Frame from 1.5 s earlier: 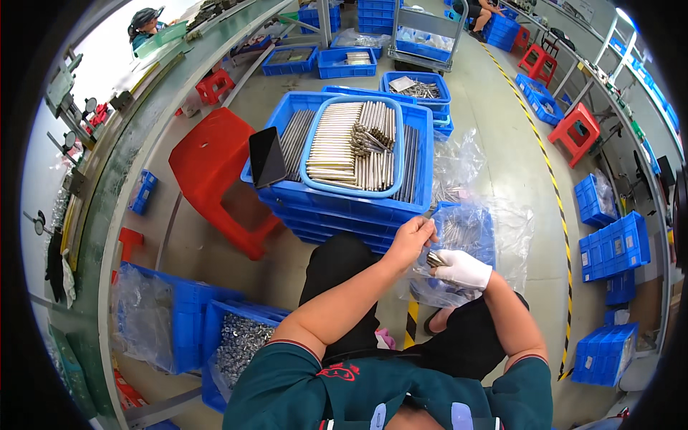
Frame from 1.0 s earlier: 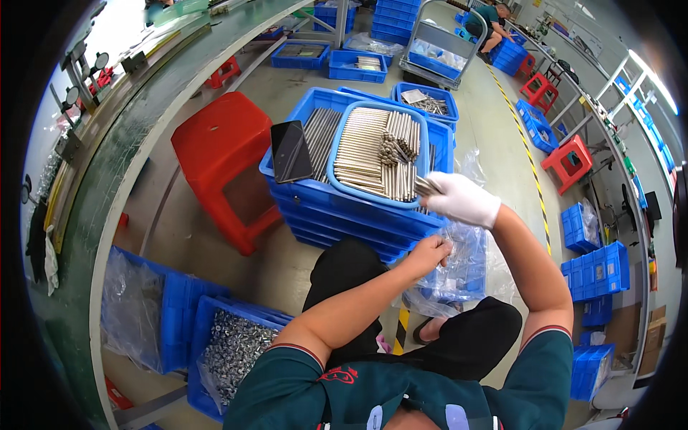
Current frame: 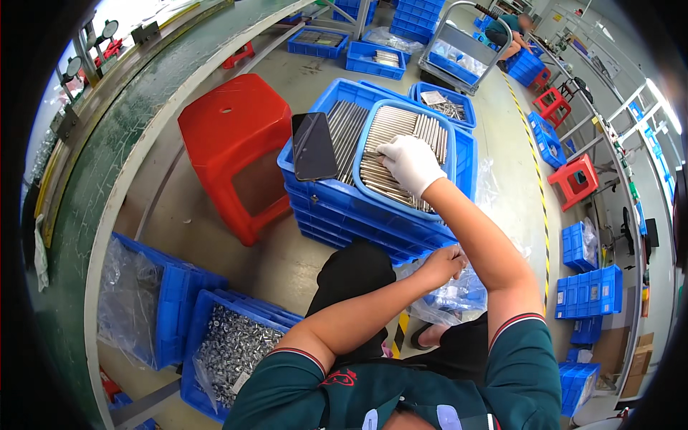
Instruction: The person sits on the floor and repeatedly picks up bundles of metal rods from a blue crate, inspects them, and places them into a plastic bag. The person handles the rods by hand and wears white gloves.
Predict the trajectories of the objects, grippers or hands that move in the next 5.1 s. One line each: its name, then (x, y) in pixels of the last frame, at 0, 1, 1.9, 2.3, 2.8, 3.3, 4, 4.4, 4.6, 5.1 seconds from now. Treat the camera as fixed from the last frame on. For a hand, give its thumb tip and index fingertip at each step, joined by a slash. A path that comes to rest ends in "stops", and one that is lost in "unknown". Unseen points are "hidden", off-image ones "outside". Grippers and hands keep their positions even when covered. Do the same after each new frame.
single silver metal rod: hidden hidden hidden (391, 155) (386, 149) (388, 141) hidden hidden hidden hidden
right hand: (384, 160)/(383, 153) (388, 150)/(383, 148) (419, 140)/(412, 134) (418, 155)/(412, 153) (412, 157)/(409, 154) (404, 146)/(404, 148) (403, 150)/(398, 151) (402, 152)/(395, 153) (399, 152)/(394, 151) (414, 154)/(414, 152)

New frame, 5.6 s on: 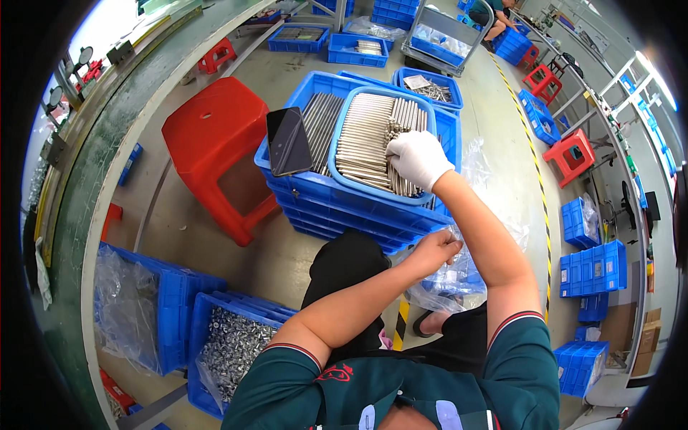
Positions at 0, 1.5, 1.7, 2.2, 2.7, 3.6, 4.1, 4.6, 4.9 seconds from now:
left hand: (462, 244)/(458, 250) (465, 261)/(460, 268) (463, 265)/(458, 273) (461, 262)/(457, 269) (462, 263)/(456, 271) (466, 269)/(459, 276) stops
right hand: (394, 158)/(394, 157) (463, 276)/(463, 272) (456, 264)/(459, 262) (442, 246)/(446, 247) (442, 255)/(447, 256) (447, 268)/(449, 267) (439, 275)/(439, 276) stops

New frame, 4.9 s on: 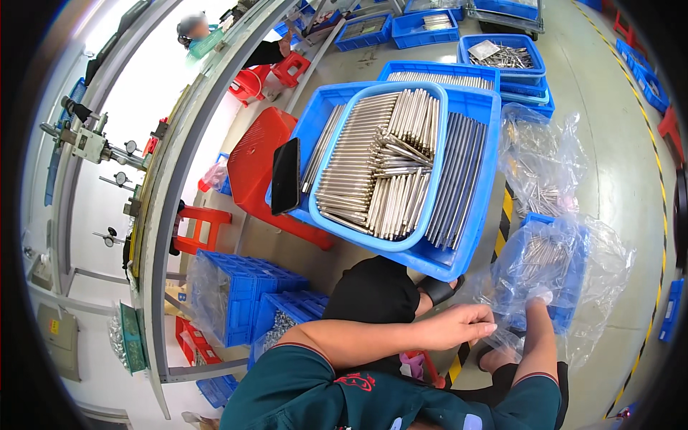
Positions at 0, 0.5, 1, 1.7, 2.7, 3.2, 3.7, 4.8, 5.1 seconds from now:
bundle of silver metal rods: hidden (538, 312) (531, 319) (508, 309) (501, 315) (500, 314) (501, 312) (500, 330) (508, 331)
left hand: (494, 328)/(488, 333) (497, 321)/(494, 324) (481, 290)/(483, 298) (485, 294)/(482, 298) (490, 298)/(483, 304) (487, 293)/(481, 301) (490, 298)/(490, 300) (487, 309)/(492, 306) (484, 297)/(487, 295)
right hand: (532, 294)/(535, 294) (539, 318)/(544, 316) (523, 328)/(523, 334) (505, 320)/(512, 315) (500, 325)/(509, 320) (499, 324)/(507, 323) (500, 323)/(509, 320) (494, 338)/(494, 342) (499, 337)/(498, 345)

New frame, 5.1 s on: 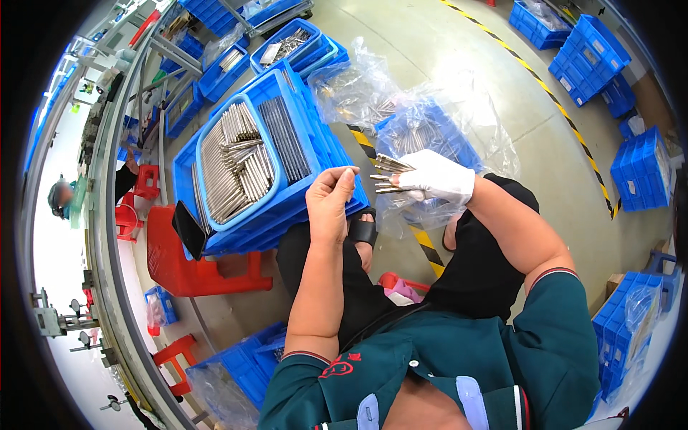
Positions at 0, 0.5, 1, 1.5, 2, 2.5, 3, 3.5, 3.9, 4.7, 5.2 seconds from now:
bundle of silver metal rods: (394, 175) (389, 186) (387, 184) (389, 183) (389, 197) (387, 202) (388, 203) (388, 199) (385, 192) (394, 161) (389, 171)
left hand: (354, 173)/(359, 172) (369, 179)/(369, 179) (369, 180)/(370, 177) (359, 174)/(362, 173) (371, 184)/(371, 183) (366, 180)/(369, 180) (370, 186)/(372, 183) (369, 179)/(376, 178) (355, 165)/(369, 167) (375, 156)/(392, 143) (380, 160)/(391, 160)
right hand: (392, 182)/(403, 192) (384, 187)/(399, 191) (383, 185)/(399, 191) (384, 186)/(402, 197) (381, 194)/(405, 207) (382, 202)/(405, 211) (385, 205)/(402, 208) (382, 201)/(402, 208) (384, 208)/(396, 216) (378, 143)/(382, 144) (379, 142)/(381, 158)

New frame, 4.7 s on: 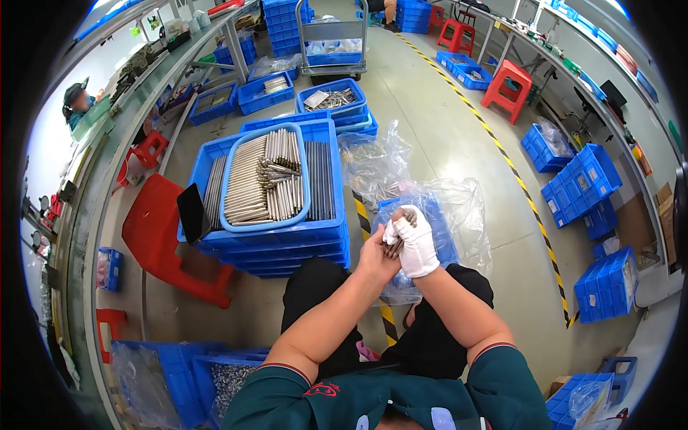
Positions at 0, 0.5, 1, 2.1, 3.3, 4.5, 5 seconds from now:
bundle of silver metal rods: (399, 234) (391, 241) (386, 269) (400, 231) (403, 229) (392, 239) (395, 236)
left hand: (382, 225)/(399, 220) (385, 230)/(394, 233) (388, 226)/(384, 229) (365, 224)/(372, 231) (363, 223)/(365, 229) (370, 232)/(373, 237) (367, 229)/(368, 232)
right hand: (395, 215)/(397, 217) (396, 215)/(392, 227) (384, 261)/(375, 271) (397, 238)/(399, 245) (400, 238)/(402, 245) (394, 245)/(398, 246) (394, 244)/(397, 249)

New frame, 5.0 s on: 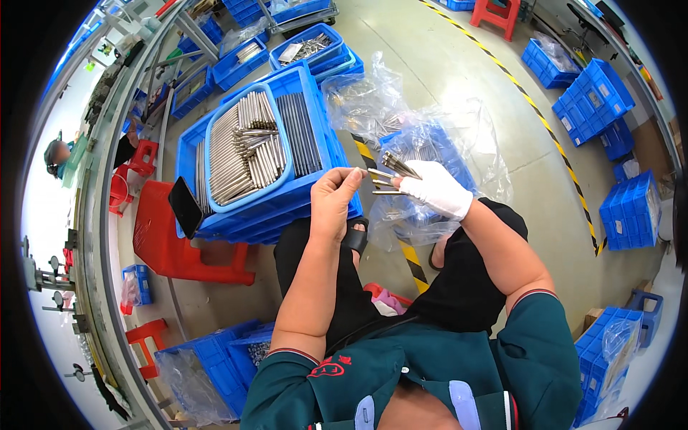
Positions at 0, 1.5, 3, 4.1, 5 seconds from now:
bundle of silver metal rods: (394, 175) (389, 183) (384, 200) (388, 212) (374, 217)
left hand: (361, 173)/(364, 176) (359, 178)/(369, 176) (367, 183)/(368, 182) (375, 195)/(378, 192) (362, 176)/(375, 184)
right hand: (395, 185)/(401, 189) (391, 191)/(394, 196) (384, 201)/(399, 211) (386, 215)/(401, 222) (365, 223)/(368, 224)

